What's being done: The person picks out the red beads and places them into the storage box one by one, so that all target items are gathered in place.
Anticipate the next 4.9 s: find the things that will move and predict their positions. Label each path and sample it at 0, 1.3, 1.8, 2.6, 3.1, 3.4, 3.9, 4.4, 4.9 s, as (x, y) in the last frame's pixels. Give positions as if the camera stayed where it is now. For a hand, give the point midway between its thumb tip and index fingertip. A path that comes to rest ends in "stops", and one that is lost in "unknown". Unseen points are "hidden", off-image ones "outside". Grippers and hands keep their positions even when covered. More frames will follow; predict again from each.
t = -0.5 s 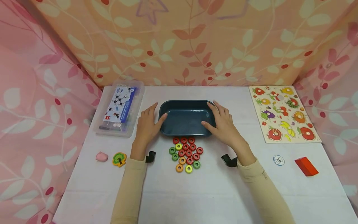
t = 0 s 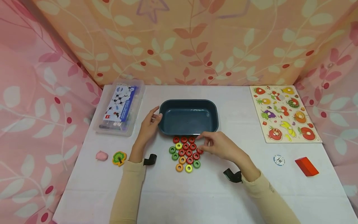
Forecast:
red ring bead: (200, 150) (189, 120) (174, 120) (168, 119) stops
red ring bead: (189, 152) (189, 152) (189, 152) (189, 152) (189, 152) (189, 152) (192, 153) (190, 147) (184, 125)
right hand: (197, 145) (187, 122) (172, 122) (171, 124) (177, 143) (183, 154) (189, 155) (188, 149) (182, 127)

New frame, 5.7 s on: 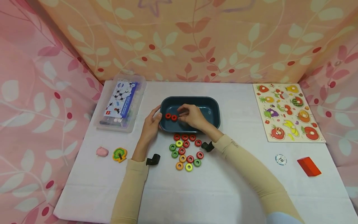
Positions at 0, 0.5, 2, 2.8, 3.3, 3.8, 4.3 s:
red ring bead: (186, 144) (186, 144) (189, 148) (189, 145) (187, 121) (182, 120) (179, 114)
right hand: (177, 115) (181, 122) (188, 148) (186, 148) (184, 123) (179, 119) (180, 115)

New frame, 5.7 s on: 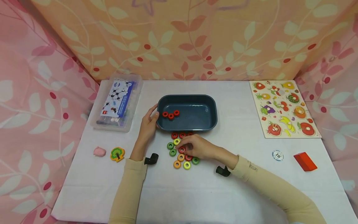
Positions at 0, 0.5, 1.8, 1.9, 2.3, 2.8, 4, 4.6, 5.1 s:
red ring bead: (182, 149) (183, 147) (178, 117) (173, 120) stops
red ring bead: (188, 158) (188, 158) (188, 158) (188, 158) (188, 158) (188, 158) (183, 126) (182, 120) (176, 117)
right hand: (179, 152) (180, 150) (179, 117) (178, 116) (181, 122) (185, 152) (182, 129) (180, 121) (180, 118)

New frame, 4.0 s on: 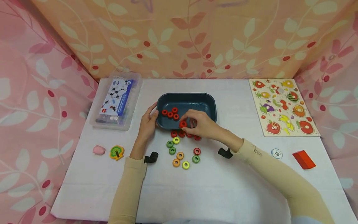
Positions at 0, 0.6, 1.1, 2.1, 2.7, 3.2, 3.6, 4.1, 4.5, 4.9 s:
red ring bead: (183, 124) (182, 118) (175, 115) stops
red ring bead: (197, 151) (197, 151) (197, 151) (197, 151) (196, 151) (190, 128) (188, 116) (180, 112) stops
right hand: (181, 127) (179, 119) (179, 117) (199, 144) (195, 154) (188, 131) (186, 118) (184, 117) (187, 125) (196, 141)

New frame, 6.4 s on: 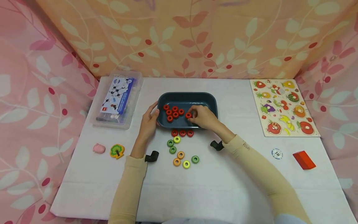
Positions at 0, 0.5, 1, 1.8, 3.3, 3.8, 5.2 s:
red ring bead: (189, 115) (180, 118) stops
red ring bead: (182, 133) (182, 133) (182, 133) (187, 141) (184, 115) stops
right hand: (187, 117) (184, 113) (181, 128) (185, 143) (185, 117) (186, 128) (187, 140)

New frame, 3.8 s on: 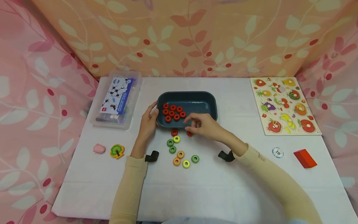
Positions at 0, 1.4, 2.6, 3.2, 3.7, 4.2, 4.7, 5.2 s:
red ring bead: (190, 133) (187, 138) (184, 115) stops
red ring bead: (175, 132) (175, 132) (175, 132) (175, 132) (178, 134) (183, 140) (188, 115) (190, 113)
right hand: (185, 128) (187, 140) (184, 118) (173, 137) (177, 136) (180, 142) (184, 118) (188, 114)

